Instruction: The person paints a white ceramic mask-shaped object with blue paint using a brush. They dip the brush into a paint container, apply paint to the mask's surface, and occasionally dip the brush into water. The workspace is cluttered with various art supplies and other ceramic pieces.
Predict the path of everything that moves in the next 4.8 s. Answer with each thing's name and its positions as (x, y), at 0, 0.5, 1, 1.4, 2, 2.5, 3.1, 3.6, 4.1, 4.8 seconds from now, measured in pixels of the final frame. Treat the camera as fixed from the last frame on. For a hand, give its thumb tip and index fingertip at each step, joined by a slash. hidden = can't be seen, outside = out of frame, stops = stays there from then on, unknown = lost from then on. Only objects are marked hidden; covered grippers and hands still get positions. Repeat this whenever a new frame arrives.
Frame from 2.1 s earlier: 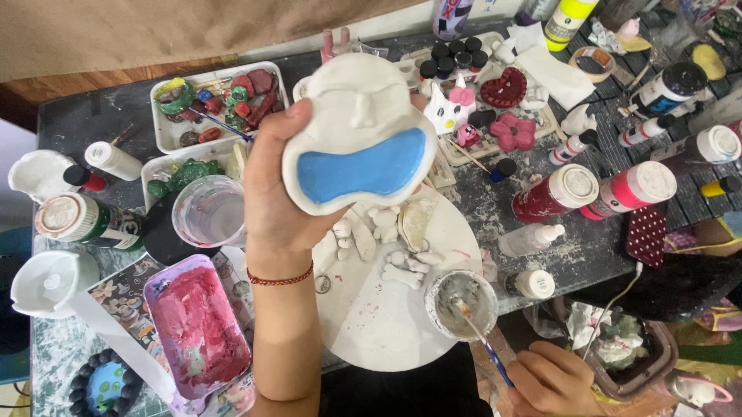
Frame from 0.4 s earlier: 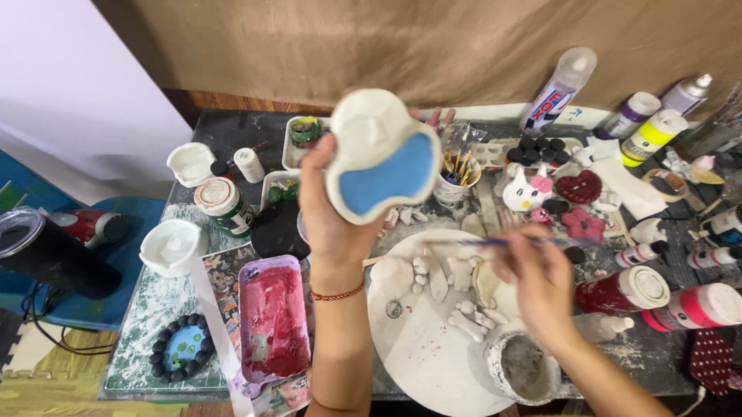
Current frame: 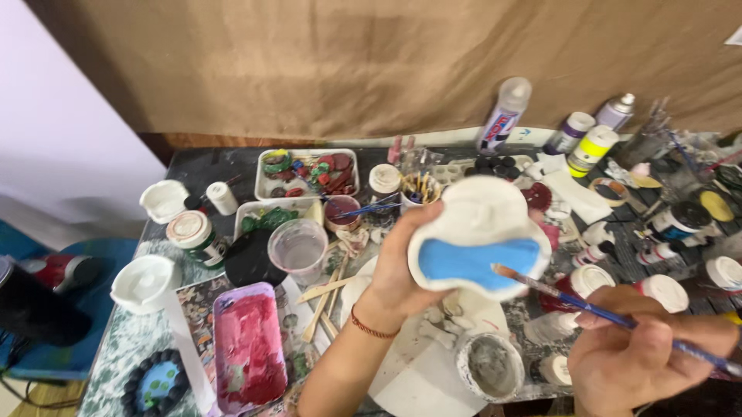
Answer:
white ceramic mask with blue mouth: (480, 240) (501, 253) (504, 256) (504, 255) (504, 254) (507, 255) (506, 261) stops
blue-handled paintbrush: (614, 317) (585, 350) (591, 358) (588, 362) (594, 358) (604, 370) (623, 365) (612, 372) (613, 363) (634, 364)
left hand: (430, 204)/(486, 202) (453, 224)/(504, 222) (456, 227)/(504, 226) (458, 229)/(504, 228) (463, 225)/(511, 225) (460, 230)/(508, 230) (460, 227)/(520, 229) (463, 225)/(529, 228) (459, 224)/(519, 228) (469, 224)/(532, 227)
right hand: (645, 326)/(644, 319) (601, 361)/(632, 349) (606, 353)/(586, 353) (592, 350)/(578, 347) (611, 357)/(603, 353) (614, 356)/(586, 360) (640, 366)/(671, 358) (619, 374)/(619, 379) (625, 371)/(634, 380) (661, 365)/(663, 370)

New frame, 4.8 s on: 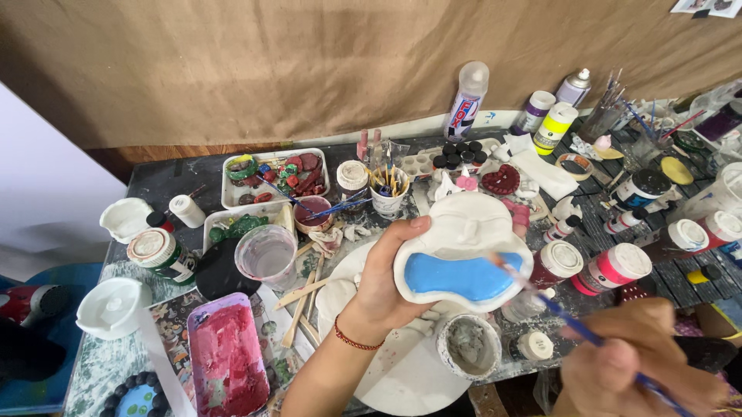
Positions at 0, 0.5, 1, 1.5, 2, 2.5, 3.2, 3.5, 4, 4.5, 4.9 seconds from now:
white ceramic mask with blue mouth: (465, 251) (465, 249) (468, 249) (467, 249) (470, 250) (472, 250) (474, 252) (474, 252) (477, 250) stops
blue-handled paintbrush: (592, 338) (586, 341) (608, 315) (577, 333) (616, 324) (582, 328) (572, 344) (584, 339) (554, 343) (529, 354) (507, 351)
left hand: (423, 216)/(488, 212) (424, 217)/(487, 212) (425, 221)/(476, 217) (427, 216)/(491, 211) (433, 217)/(497, 214) (435, 219)/(495, 214) (435, 221)/(486, 219) (433, 223)/(486, 222) (434, 226)/(480, 227) (438, 228)/(482, 226) (441, 230)/(487, 228)
right hand: (615, 337)/(621, 340) (604, 351)/(633, 342) (630, 314)/(647, 307) (581, 335)/(606, 325) (608, 328)/(628, 331) (578, 322)/(603, 320) (577, 342)/(605, 339) (588, 346)/(618, 340) (562, 347)/(581, 345) (522, 369)/(537, 354) (498, 360)/(522, 359)

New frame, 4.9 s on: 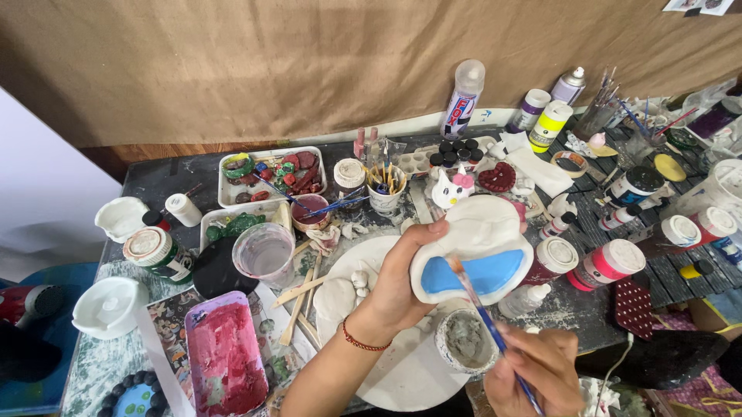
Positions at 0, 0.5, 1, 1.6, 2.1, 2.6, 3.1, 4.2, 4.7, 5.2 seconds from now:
blue-handled paintbrush: (502, 345) (519, 346) (512, 347) (529, 343) (529, 341) (540, 344) (545, 339) (554, 332) (557, 325) (575, 322)
right hand: (493, 355)/(516, 353) (511, 354)/(539, 352) (504, 353)/(521, 357) (521, 355)/(540, 342) (522, 347)/(547, 341) (543, 358)/(569, 339) (557, 347)/(574, 338) (564, 333)/(579, 335) (558, 318)/(574, 323) (591, 322)/(605, 329)

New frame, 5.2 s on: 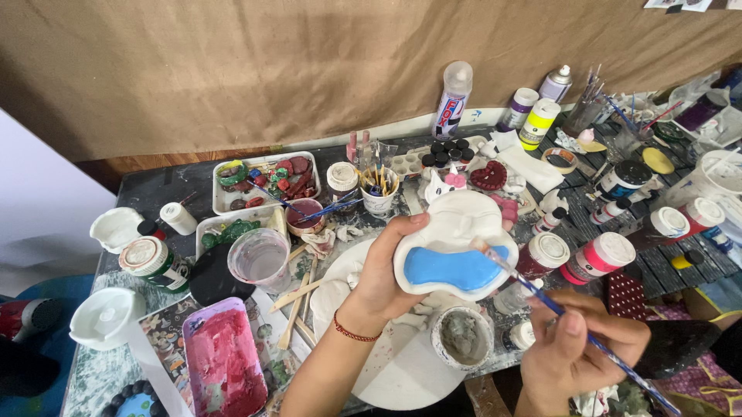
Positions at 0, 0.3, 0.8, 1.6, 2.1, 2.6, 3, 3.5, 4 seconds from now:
white ceramic mask with blue mouth: (459, 246) (458, 248) (460, 253) (467, 262) (464, 259) (415, 259) (367, 345) (383, 357) (378, 352)
blue-handled paintbrush: (566, 315) (566, 321) (552, 336) (622, 304) (607, 325) (586, 347) (537, 367) (522, 365) (527, 370)
left hand: (422, 217)/(481, 213) (420, 220)/(478, 217) (424, 222)/(487, 218) (430, 232)/(477, 237) (428, 232)/(472, 236) (373, 242)/(414, 229) (322, 332)/(371, 303) (342, 345)/(383, 319) (337, 336)/(375, 311)
right hand: (581, 314)/(596, 320) (579, 320)/(597, 325) (566, 348)/(586, 347) (651, 300)/(651, 303) (629, 316)/(642, 321) (590, 343)/(596, 341) (525, 357)/(528, 355) (502, 348)/(512, 350) (508, 354)/(509, 358)

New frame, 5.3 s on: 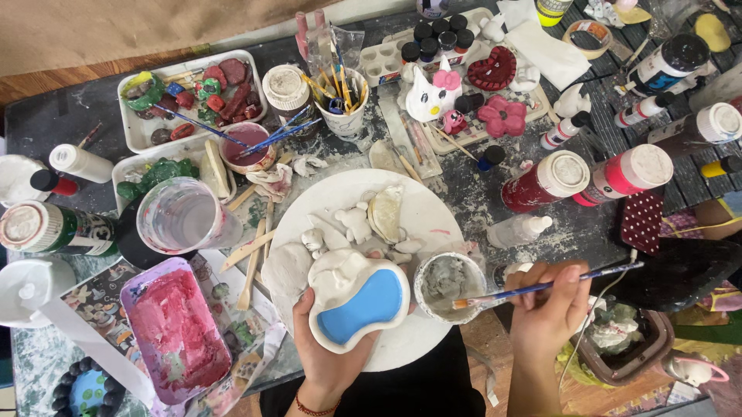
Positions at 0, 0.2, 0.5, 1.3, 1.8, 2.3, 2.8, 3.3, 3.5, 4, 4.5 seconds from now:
white ceramic mask with blue mouth: (356, 298) (356, 299) (351, 297) (247, 314) (251, 302) (253, 302) (320, 292) (375, 302) (370, 307) (367, 313) (368, 313)
blue-handled paintbrush: (545, 285) (549, 283) (522, 276) (240, 181) (238, 169) (234, 187) (390, 220) (470, 325) (450, 353) (450, 356) (461, 349)
left hand: (308, 287)/(353, 255) (306, 287)/(352, 255) (301, 292)/(346, 252) (195, 330)/(236, 275) (196, 320)/(240, 265) (201, 314)/(242, 261) (270, 299)/(323, 260) (329, 294)/(374, 266) (318, 302)/(376, 271) (319, 310)/(377, 275) (322, 310)/(378, 275)
right hand: (576, 271)/(552, 285) (583, 266)/(556, 277) (545, 276)/(532, 269) (222, 194)/(231, 182) (220, 177)/(226, 168) (221, 200)/(223, 188) (397, 213)/(390, 212) (486, 333)/(478, 325) (466, 370)/(465, 350) (460, 373)/(457, 356) (475, 347)/(479, 339)

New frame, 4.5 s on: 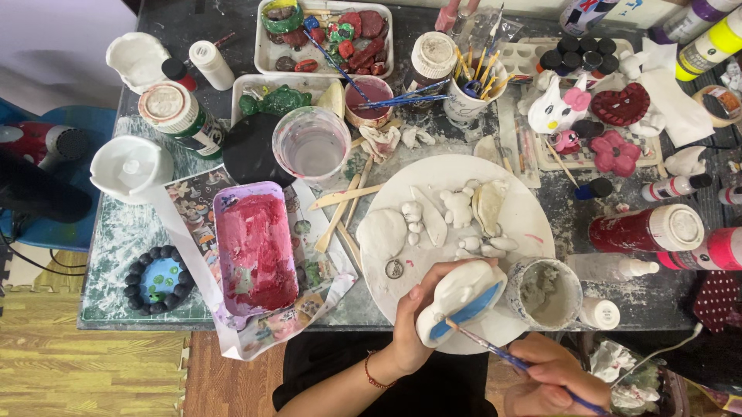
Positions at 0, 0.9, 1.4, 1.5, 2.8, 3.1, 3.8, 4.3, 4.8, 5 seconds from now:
white ceramic mask with blue mouth: (461, 301) (461, 300) (460, 302) (460, 302) (459, 298) (452, 290) stops
blue-handled paintbrush: (523, 366) (554, 353) (540, 356) (543, 360) (558, 349) (541, 348) (532, 350) (552, 342) (525, 353) (537, 349)
left hand: (418, 283)/(476, 268) (419, 280)/(473, 269) (417, 282)/(472, 269) (419, 282)/(474, 269) (417, 281)/(469, 267) (409, 269)/(465, 252) (406, 264)/(465, 250) stops
right hand: (540, 370)/(545, 363) (577, 352)/(559, 340) (542, 365)/(542, 341) (554, 366)/(548, 341) (569, 346)/(555, 331) (547, 345)/(538, 332) (534, 340)/(526, 332) (551, 338)/(546, 325) (521, 356)/(515, 335) (534, 346)/(530, 330)

